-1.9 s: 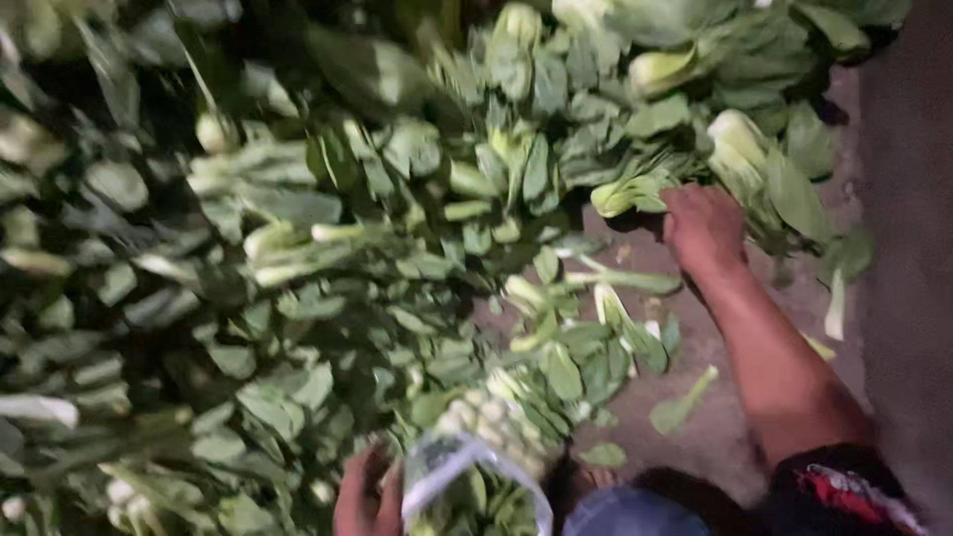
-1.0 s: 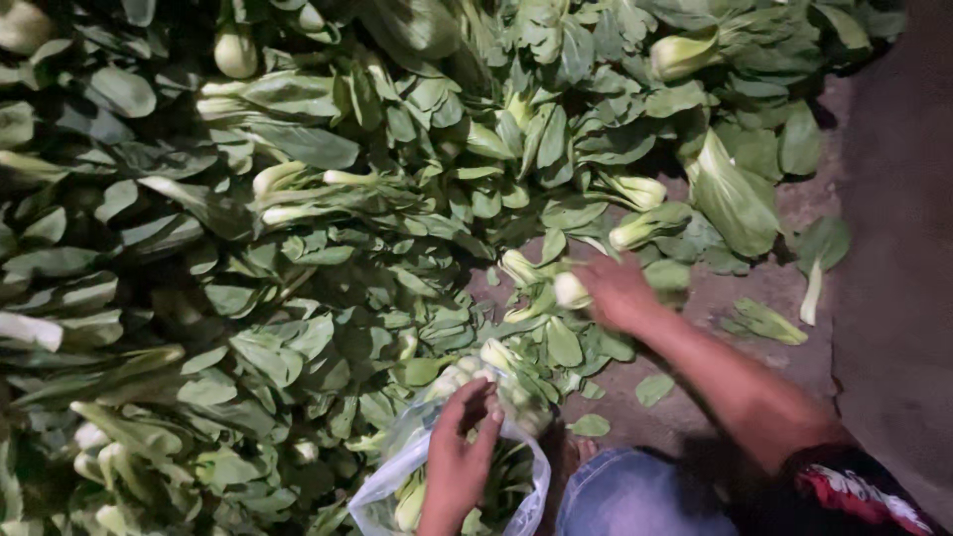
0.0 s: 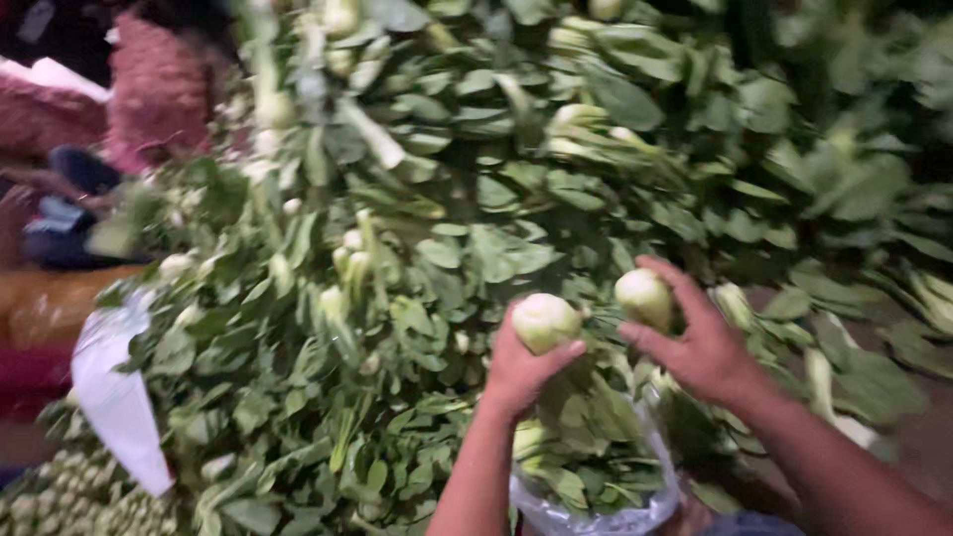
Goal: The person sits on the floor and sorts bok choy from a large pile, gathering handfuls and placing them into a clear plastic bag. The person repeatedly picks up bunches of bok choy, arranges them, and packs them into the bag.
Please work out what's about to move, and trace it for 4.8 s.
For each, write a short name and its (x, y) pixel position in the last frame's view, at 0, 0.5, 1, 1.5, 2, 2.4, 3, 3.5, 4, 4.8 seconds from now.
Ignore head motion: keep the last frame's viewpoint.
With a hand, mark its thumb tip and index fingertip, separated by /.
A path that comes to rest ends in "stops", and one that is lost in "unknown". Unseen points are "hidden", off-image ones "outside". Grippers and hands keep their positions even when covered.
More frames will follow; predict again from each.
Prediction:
large bok choy head: (554, 339) (758, 329) hidden hidden hidden hidden hidden hidden hidden hidden
bunch of bok choy: (646, 301) (553, 375) (474, 381) (353, 397) (349, 377) (353, 378) (378, 359) (370, 343) (366, 354) (345, 369)
left hand: (575, 344)/(547, 304) (536, 359)/(540, 341) (506, 378)/(507, 344) (384, 389)/(356, 361) (365, 371)/(369, 352) (366, 371)/(365, 344) (383, 349)/(379, 336) (347, 352)/(368, 320) (376, 354)/(367, 332) (377, 375)/(357, 347)
right hand: (630, 334)/(645, 267) (679, 352)/(688, 328) (510, 422)/(482, 362) (426, 303)/(423, 294) (384, 168)/(390, 106) (483, 243)/(496, 208) (429, 270)/(426, 222) (405, 351)/(416, 332) (414, 380)/(399, 352) (364, 390)/(362, 357)

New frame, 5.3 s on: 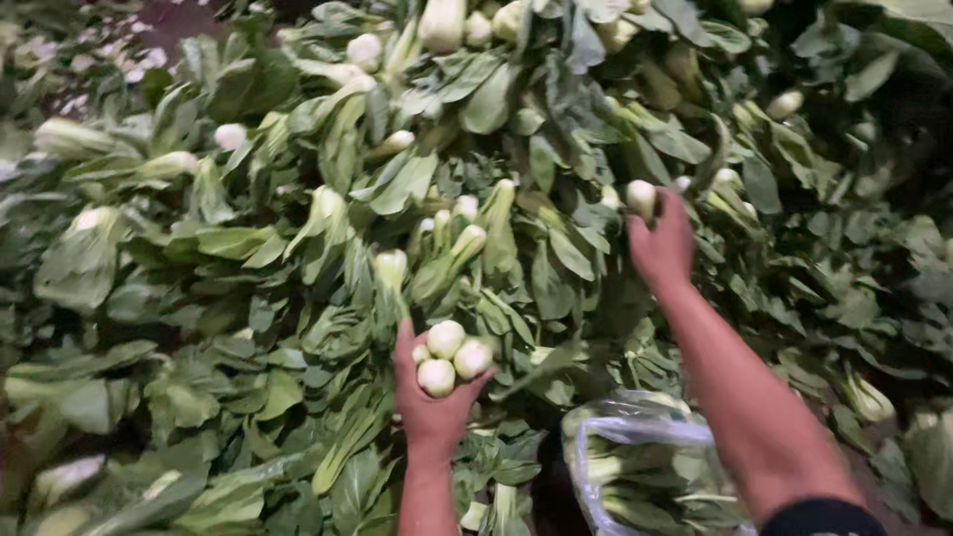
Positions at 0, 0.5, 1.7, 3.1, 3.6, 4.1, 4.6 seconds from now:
bunch of bok choy: (450, 359) (456, 347) (425, 369) (374, 407) (412, 375) (368, 398) (347, 407)
left hand: (490, 374)/(410, 321) (480, 369)/(442, 325) (430, 380)/(389, 348) (358, 434)/(307, 359) (402, 395)/(354, 360) (365, 409)/(343, 383) (327, 419)/(308, 382)
right hand: (628, 212)/(653, 185) (494, 350)/(488, 305) (451, 372)/(462, 308) (415, 399)/(417, 336) (436, 365)/(452, 316) (433, 310)/(414, 327) (552, 264)/(561, 231)

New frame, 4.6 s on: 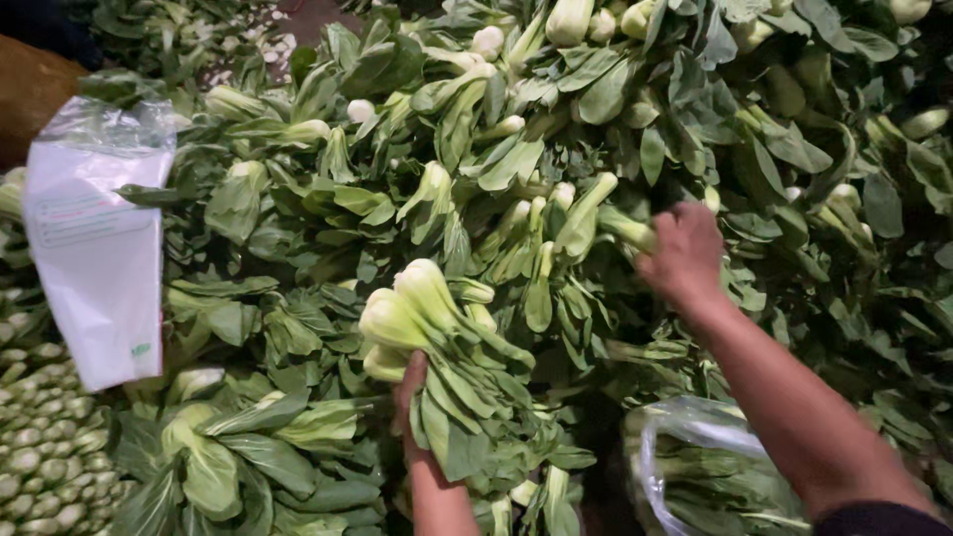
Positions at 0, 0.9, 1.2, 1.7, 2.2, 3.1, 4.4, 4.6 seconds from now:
clear plastic bag: (704, 469) (704, 469) (704, 469) (704, 469) (704, 469) (704, 469) (781, 535) (730, 533)
bunch of bok choy: (439, 354) (534, 318) (563, 316) (768, 364) (923, 437) outside (776, 434) (782, 476)
left hand: (425, 359)/(406, 328) (544, 354)/(450, 302) (552, 345)/(493, 303) (750, 399)/(660, 323) (915, 473)/(818, 386) (643, 491)/(623, 468) (636, 531)/(623, 519) (597, 527)/(588, 524)
right hand: (644, 255)/(658, 224) (576, 302)/(592, 250) (565, 381)/(640, 270) (731, 424)/(915, 330) (887, 493)/outside outside (778, 474)/(817, 373) (792, 528)/(829, 413)

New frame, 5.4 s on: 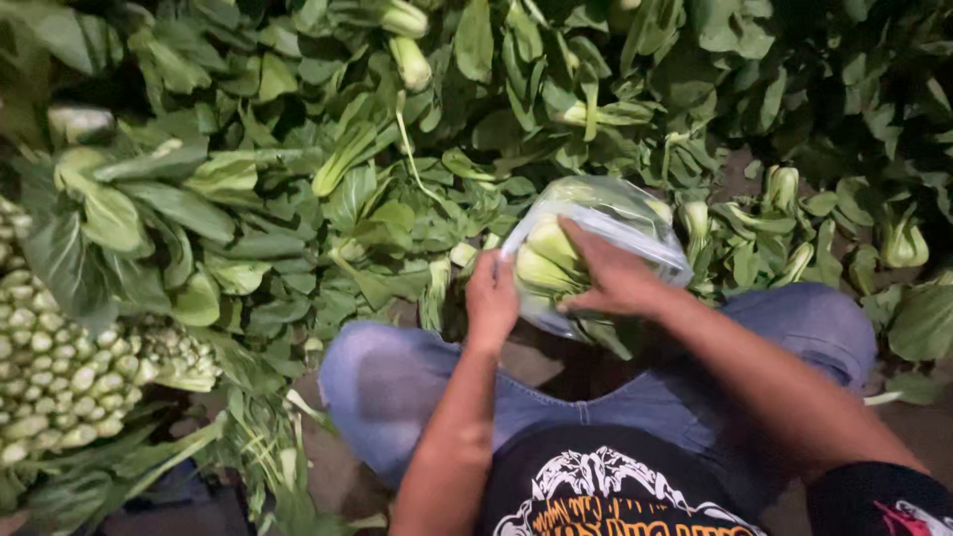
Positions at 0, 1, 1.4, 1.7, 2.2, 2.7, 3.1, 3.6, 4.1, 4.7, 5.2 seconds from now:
clear plastic bag: (596, 250) (593, 241) (591, 239) (582, 231) (580, 229) (588, 228) (592, 237) (590, 252) (587, 253) (587, 255) (595, 251)
bunch of bok choy: (558, 261) (570, 227) (558, 245) (564, 230) (562, 237) (562, 240) (574, 248) (573, 249) (570, 252) (568, 254) (576, 249)
left hand: (505, 260)/(505, 258) (537, 181)/(534, 169) (519, 175)/(520, 169) (526, 171)/(526, 170) (524, 170)/(525, 165) (528, 168)/(529, 165) (528, 202)/(501, 178) (499, 281)/(496, 256) (513, 275)/(516, 253) (518, 248)/(525, 247) (520, 248)/(528, 255)
right hand: (561, 308)/(562, 215) (577, 227)/(576, 190) (551, 190)/(554, 191) (555, 164)/(567, 175) (541, 202)/(559, 187) (557, 198)/(561, 186) (536, 207)/(543, 170) (557, 298)/(518, 270) (546, 313)/(520, 283) (551, 313)/(529, 295) (556, 299)/(542, 275)

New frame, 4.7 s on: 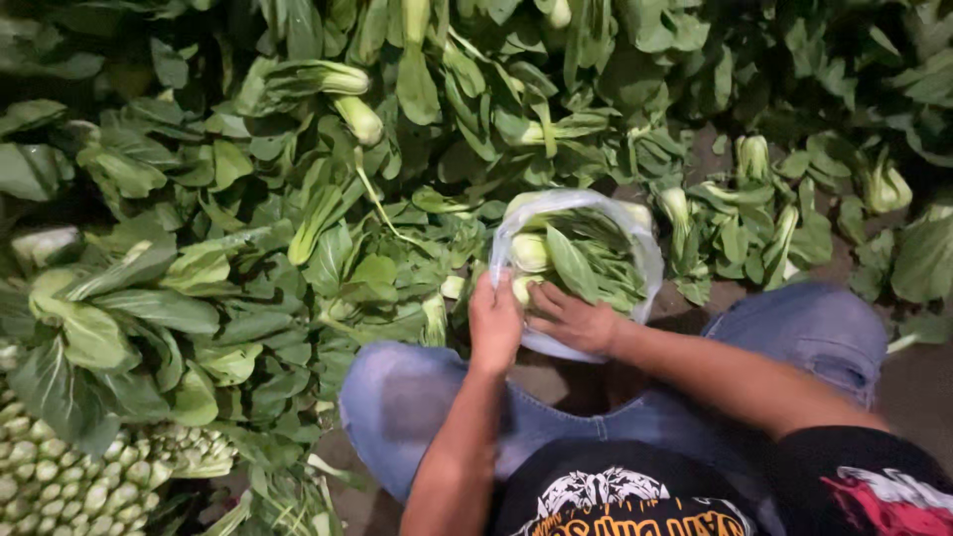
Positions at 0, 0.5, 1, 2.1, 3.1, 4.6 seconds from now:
bunch of bok choy: (558, 268) (565, 264) (556, 272) (561, 276) (553, 281) (562, 294)
left hand: (507, 278)/(514, 274) (508, 276)/(518, 280) (505, 277)/(514, 272) (501, 286)/(507, 279) (506, 317)/(484, 306) (517, 214)/(525, 184)
right hand: (554, 331)/(528, 317) (555, 317)/(537, 297) (537, 329)/(519, 315) (536, 334)/(534, 308) (575, 205)/(574, 193) (533, 274)/(524, 222)

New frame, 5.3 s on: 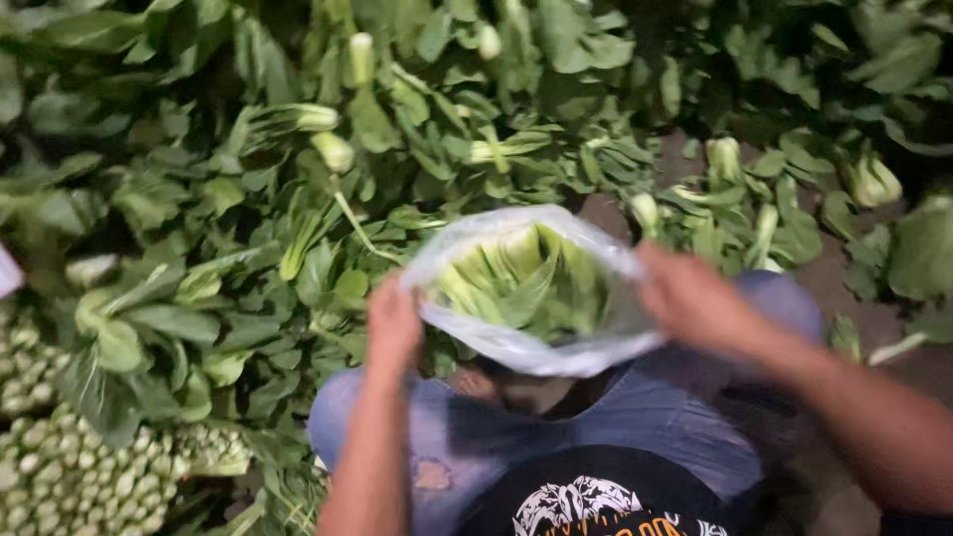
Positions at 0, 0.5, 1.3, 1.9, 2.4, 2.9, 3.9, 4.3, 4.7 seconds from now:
small bunch of bok choy: (648, 219) (648, 219) (648, 219) (684, 158) (635, 141) (692, 176) (615, 141) (624, 138) (647, 130)
left hand: (408, 291)/(414, 287) (500, 245)/(472, 200) (462, 257)/(456, 228) (617, 202)/(611, 140) (656, 137)/(645, 109) (692, 192)/(687, 155) (604, 142)/(589, 85) (624, 151)/(601, 92) (669, 150)/(636, 84)
right hand: (632, 287)/(625, 276) (591, 357)/(583, 343) (521, 286)/(519, 274) (679, 188)/(686, 142) (745, 142)/(757, 131) (728, 186)/(756, 161) outside (705, 131)/(732, 86) (654, 181)/(664, 136)

